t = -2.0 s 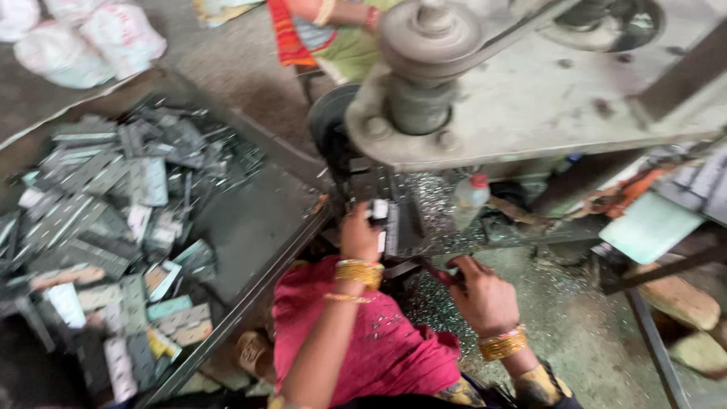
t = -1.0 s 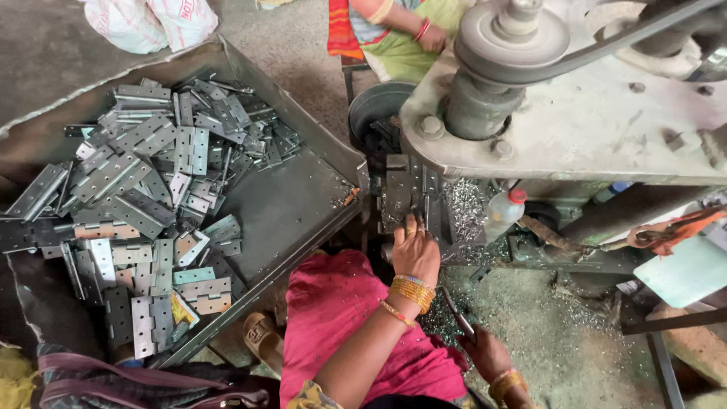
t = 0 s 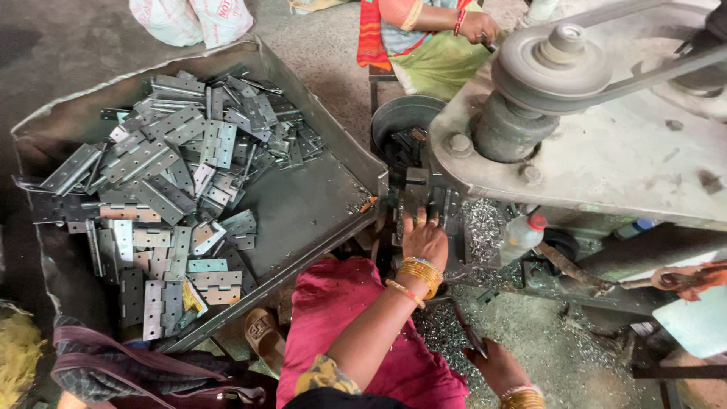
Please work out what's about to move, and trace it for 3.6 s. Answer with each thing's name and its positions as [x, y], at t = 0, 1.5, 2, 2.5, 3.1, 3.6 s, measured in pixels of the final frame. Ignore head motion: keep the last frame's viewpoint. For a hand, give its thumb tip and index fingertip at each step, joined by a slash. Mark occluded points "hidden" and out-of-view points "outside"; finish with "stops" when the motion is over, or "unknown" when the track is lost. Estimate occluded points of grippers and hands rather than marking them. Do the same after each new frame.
dark red metal machine lever: [473, 336] hidden [444, 308] [450, 305] [459, 334] [465, 321]
steel butt hinge: [435, 209] [406, 224] [413, 228] [420, 221] [426, 223] [432, 204]
left hand: [439, 240]/[439, 228] [402, 256]/[403, 237] [419, 250]/[414, 235] [422, 243]/[417, 229] [438, 244]/[430, 231] [433, 236]/[426, 228]
right hand: [465, 349]/[473, 352] [450, 328]/[458, 313] [463, 327]/[466, 321] [456, 330]/[462, 311] [461, 349]/[472, 352] [463, 350]/[472, 355]

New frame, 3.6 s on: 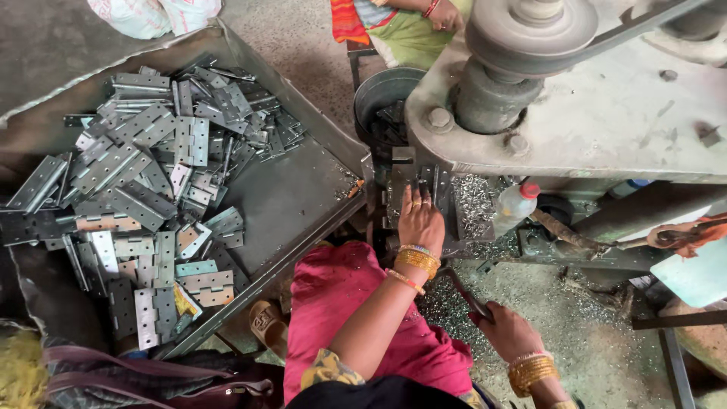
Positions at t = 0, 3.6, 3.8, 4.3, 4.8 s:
dark red metal machine lever: [470, 298] [488, 275] [490, 275] [464, 282] [464, 287]
steel butt hinge: hidden hidden hidden [230, 260] [434, 235]
left hand: [431, 218]/[424, 211] [266, 241]/[243, 226] [280, 238]/[264, 226] [256, 258]/[243, 255] [431, 258]/[432, 248]
right hand: [470, 326]/[480, 330] [501, 270]/[508, 273] [502, 268]/[508, 269] [485, 290]/[490, 283] [479, 302]/[490, 288]

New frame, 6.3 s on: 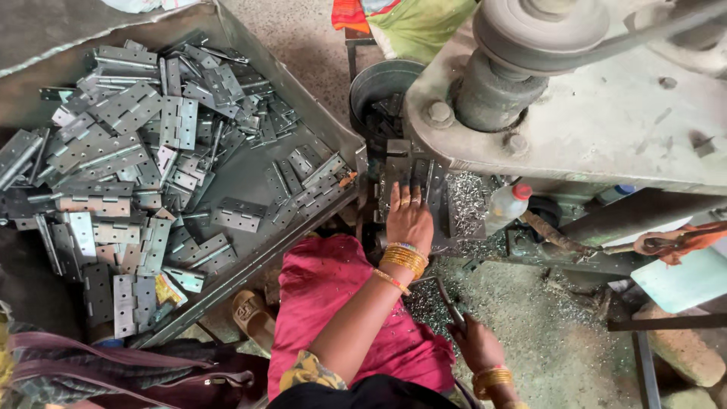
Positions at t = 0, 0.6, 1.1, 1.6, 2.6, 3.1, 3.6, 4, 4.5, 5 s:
dark red metal machine lever: [451, 307] [460, 294] [464, 286] [460, 277] [447, 298] [441, 293] [457, 293] [450, 290] [462, 296] [462, 296]
steel butt hinge: [423, 180] [425, 172] [435, 187] [428, 206] [417, 194] [411, 188] [426, 181] [424, 172] hidden hidden
steel butt hinge: [240, 215] [240, 215] [240, 215] [240, 215] [240, 215] [240, 215] [240, 215] [240, 215] [240, 215] [261, 215]
left hand: [429, 206]/[426, 195] [426, 213]/[423, 197] [450, 218]/[448, 212] [430, 231]/[426, 232] [425, 229]/[421, 229] [423, 224]/[421, 221] [423, 217]/[421, 219] [418, 211]/[416, 200] [319, 208]/[318, 202] [244, 209]/[232, 202]
right hand: [456, 321]/[468, 321] [465, 309]/[475, 298] [478, 281]/[487, 271] [475, 298]/[484, 282] [453, 311]/[464, 313] [450, 316]/[462, 317] [453, 322]/[463, 325] [451, 324]/[462, 326] [486, 295]/[495, 289] [487, 287]/[495, 284]

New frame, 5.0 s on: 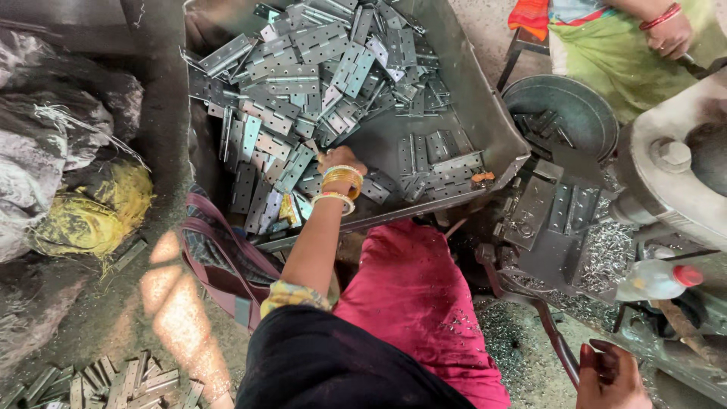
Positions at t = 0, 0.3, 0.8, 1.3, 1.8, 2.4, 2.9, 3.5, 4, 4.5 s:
dark red metal machine lever: [559, 343] [559, 343] [553, 332] [527, 344] [518, 347] [535, 334] [514, 352] [557, 339] [556, 334] [537, 342]
steel butt hinge: [373, 184] [391, 188] [549, 254] [551, 228] [543, 225] [554, 210] [557, 208] [544, 267] [542, 245] [554, 232]
left hand: [360, 173]/[351, 163] [381, 188]/[384, 180] [538, 278]/[539, 267] [532, 259]/[529, 253] [536, 244]/[535, 233] [530, 249]/[528, 244] [540, 234]/[535, 229] [542, 289]/[547, 271] [531, 269]/[531, 264] [541, 263]/[536, 260]
right hand: [585, 351]/[595, 352] [572, 352]/[582, 347] [570, 347]/[581, 340] [521, 359]/[529, 360] [515, 356]/[525, 366] [517, 363]/[527, 372] [513, 367]/[522, 375] [569, 350]/[583, 340] [559, 357]/[576, 340] [525, 360]/[539, 368]

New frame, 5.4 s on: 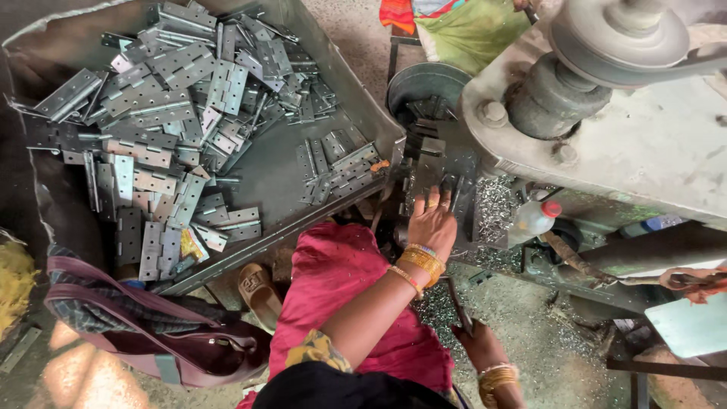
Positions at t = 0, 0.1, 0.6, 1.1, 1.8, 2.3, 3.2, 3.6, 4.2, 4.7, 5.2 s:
dark red metal machine lever: [460, 310] [469, 299] [462, 305] [482, 293] [482, 293] [483, 289] [468, 304] [467, 310] [468, 299] [476, 297] [477, 283]
steel butt hinge: [452, 191] [456, 184] [451, 173] hidden hidden hidden hidden hidden hidden hidden hidden
steel butt hinge: hidden hidden [351, 187] [354, 167] [411, 196] [464, 201] [460, 189] [461, 182] [467, 163] [479, 196] [457, 206]
left hand: [447, 214]/[449, 198] [446, 211]/[448, 197] [450, 211]/[448, 200] [371, 176]/[362, 164] [413, 223]/[415, 217] [459, 229]/[455, 223] [459, 221]/[453, 212] [459, 215]/[458, 204] [458, 203]/[460, 188] [479, 229]/[481, 217] [450, 236]/[447, 233]
right hand: [457, 326]/[468, 330] [461, 328]/[472, 332] [464, 325]/[474, 332] [509, 300]/[524, 289] [499, 287]/[510, 281] [488, 309]/[496, 300] [469, 321]/[479, 325] [467, 323]/[478, 326] [465, 322]/[477, 322] [476, 307]/[489, 299] [476, 305]/[496, 302]

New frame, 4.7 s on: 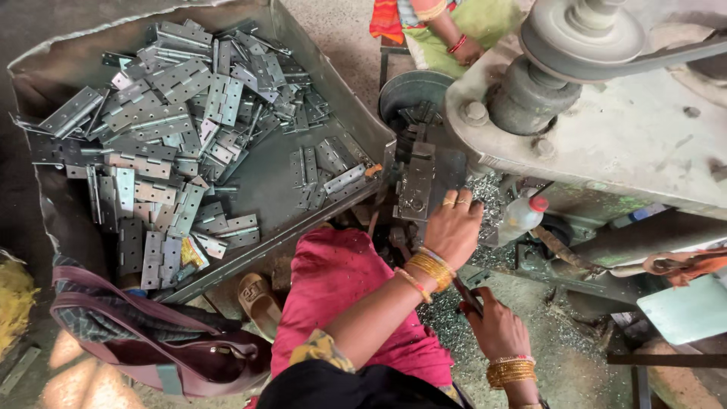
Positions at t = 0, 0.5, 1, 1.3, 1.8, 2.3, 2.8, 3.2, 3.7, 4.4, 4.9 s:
dark red metal machine lever: [467, 295] [467, 282] [468, 292] [455, 309] [467, 297] [467, 305] [463, 303] [462, 308] [464, 303] [463, 309] [459, 306]
steel butt hinge: [463, 198] [444, 208] [441, 196] [439, 198] [447, 177] hidden hidden hidden hidden hidden hidden
steel butt hinge: [345, 182] [345, 182] [345, 182] [345, 182] [345, 182] [324, 192] [346, 172] [443, 213] [439, 198] stops
left hand: [465, 229]/[466, 217] [439, 238]/[436, 235] [437, 229]/[433, 225] [438, 221]/[435, 213] [437, 208]/[436, 191] [370, 199]/[365, 188] [352, 195]/[353, 183] [452, 247]/[451, 236] [446, 233]/[444, 227] [442, 237]/[439, 233] [440, 229]/[437, 226]
right hand: [468, 305]/[480, 297] [468, 303]/[487, 300] [466, 320]/[476, 325] [455, 326]/[465, 331] [462, 325]/[472, 329] [464, 325]/[475, 328] [461, 323]/[473, 327] [458, 318]/[472, 319] [464, 325]/[478, 329] [466, 322]/[476, 327] [458, 323]/[470, 328]

